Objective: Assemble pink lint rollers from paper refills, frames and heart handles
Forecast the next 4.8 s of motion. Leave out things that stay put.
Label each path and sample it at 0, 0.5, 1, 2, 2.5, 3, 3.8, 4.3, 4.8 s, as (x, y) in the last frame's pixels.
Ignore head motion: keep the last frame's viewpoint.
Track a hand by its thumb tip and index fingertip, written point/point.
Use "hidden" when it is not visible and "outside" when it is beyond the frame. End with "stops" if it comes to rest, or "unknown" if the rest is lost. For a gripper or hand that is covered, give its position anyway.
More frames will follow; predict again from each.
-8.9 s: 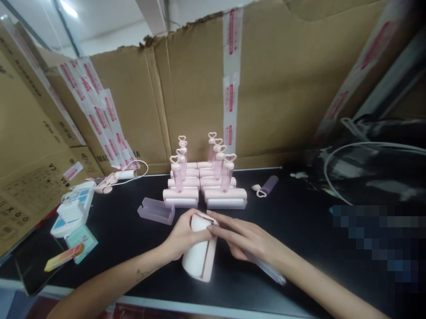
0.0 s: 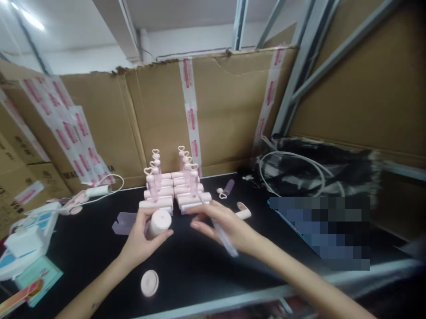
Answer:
white paper roll: (159, 222) (166, 221) (164, 227) (142, 211) (132, 203) (145, 207) (168, 227) (145, 215) (124, 204)
clear-handled screwdriver: (220, 230) (198, 222) (200, 219) (158, 229) (197, 259) (201, 255) (215, 211) (216, 223) (210, 226)
translucent purple roller cover: (124, 223) (124, 223) (124, 223) (124, 223) (124, 223) (124, 223) (180, 227) (151, 218) (126, 211)
round pink end cap: (150, 283) (150, 283) (150, 283) (150, 283) (150, 283) (180, 258) hidden hidden hidden
round pink end cap: (161, 217) (182, 216) (189, 219) (182, 224) (179, 226) (179, 226) (197, 198) hidden hidden
pink roller frame: (156, 204) (156, 204) (156, 204) (156, 204) (156, 204) (156, 204) (156, 204) (156, 204) (164, 195)
translucent purple handle: (152, 189) (152, 189) (152, 189) (152, 189) (152, 189) (152, 189) (152, 189) (152, 189) (163, 183)
pink heart handle cap: (148, 174) (148, 174) (148, 174) (148, 174) (148, 174) (148, 174) (148, 174) (148, 174) (160, 168)
left hand: (211, 223)/(201, 207) (207, 225)/(213, 216) (207, 231)/(213, 221) unknown
right hand: (239, 219)/(233, 210) (220, 232)/(214, 217) (218, 241)/(217, 221) (182, 231)/(185, 217) (223, 271)/(218, 255) (225, 274)/(221, 264) (240, 211)/(238, 208) (239, 226)/(238, 222) (234, 232)/(236, 229)

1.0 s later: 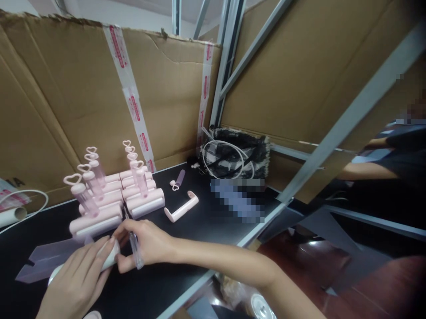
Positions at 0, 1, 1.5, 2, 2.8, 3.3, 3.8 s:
white paper roll: (93, 263) (42, 257) (11, 253) (48, 249) (103, 259) (55, 259) outside
clear-handled screwdriver: (134, 245) (58, 286) (130, 305) (139, 293) (155, 227) (157, 242) (149, 249)
translucent purple roller cover: (45, 261) (45, 261) (45, 261) (45, 261) (120, 253) (66, 261) (2, 269)
round pink end cap: (93, 316) (93, 316) (93, 316) (114, 304) hidden hidden hidden
round pink end cap: (116, 251) (109, 259) (106, 262) (106, 262) (133, 214) hidden hidden
translucent purple handle: (87, 202) (87, 202) (87, 202) (87, 202) (87, 202) (87, 202) (77, 204)
pink heart handle cap: (75, 183) (75, 183) (75, 183) (75, 183) (75, 183) (75, 183) (63, 183)
right hand: (163, 263)/(161, 237) (111, 268)/(116, 245) (169, 301)/(162, 282) (174, 300)/(168, 290) (187, 216)/(186, 213) (186, 234)/(187, 228) (182, 244)/(185, 237)

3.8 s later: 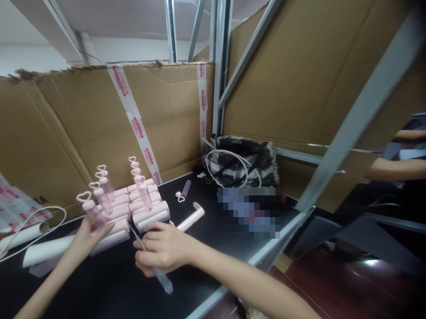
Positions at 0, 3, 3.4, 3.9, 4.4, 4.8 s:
clear-handled screwdriver: (153, 262) (198, 216) (211, 205) (198, 252) (152, 282) (152, 282)
white paper roll: (111, 239) outside (105, 316) (112, 303) (89, 310) (102, 257)
pink roller frame: (110, 229) (96, 313) (117, 294) (123, 274) (108, 278) (131, 240)
translucent purple roller cover: (112, 244) outside outside outside outside (34, 298)
translucent purple handle: (97, 219) (68, 296) (93, 271) (119, 249) (113, 268) (144, 233)
pink heart handle cap: (86, 200) (184, 211) (185, 219) stops
left hand: (156, 218)/(148, 209) (155, 282)/(160, 242) (145, 307)/(160, 247) (154, 274)/(157, 235) (150, 271)/(150, 227) (137, 263)/(134, 232)
right hand: (184, 258)/(187, 251) (213, 194)/(220, 188) (237, 189)/(236, 189) (220, 226)/(215, 220) (169, 242)/(169, 229) (191, 208)/(184, 209)

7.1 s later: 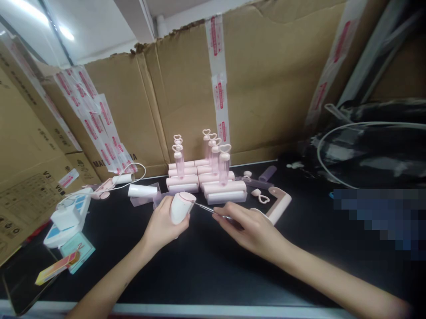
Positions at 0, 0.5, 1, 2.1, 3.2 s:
clear-handled screwdriver: (220, 214) (212, 199) (201, 195) hidden hidden
white paper roll: (179, 209) (193, 199) (183, 205) (160, 190) (150, 189)
pink roller frame: (189, 202) (199, 198) (190, 211) (180, 218) (180, 218)
left hand: (229, 210)/(225, 202) (244, 201)/(233, 194) (243, 204)/(230, 197) (217, 186)/(213, 174) (210, 175)/(203, 169)
right hand: (260, 213)/(257, 211) (264, 208)/(252, 187) (260, 208)/(249, 188) (225, 183)/(223, 178) (196, 161)/(196, 157)

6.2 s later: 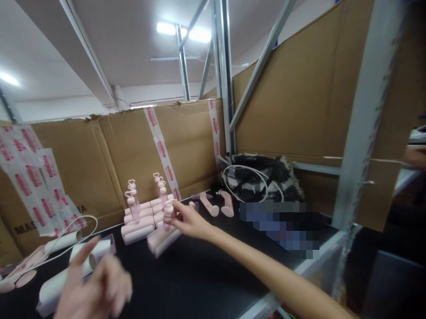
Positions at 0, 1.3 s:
pink lint roller with heart handle: (165, 236) (131, 312)
right hand: (209, 216)/(211, 211) (213, 255)/(197, 238)

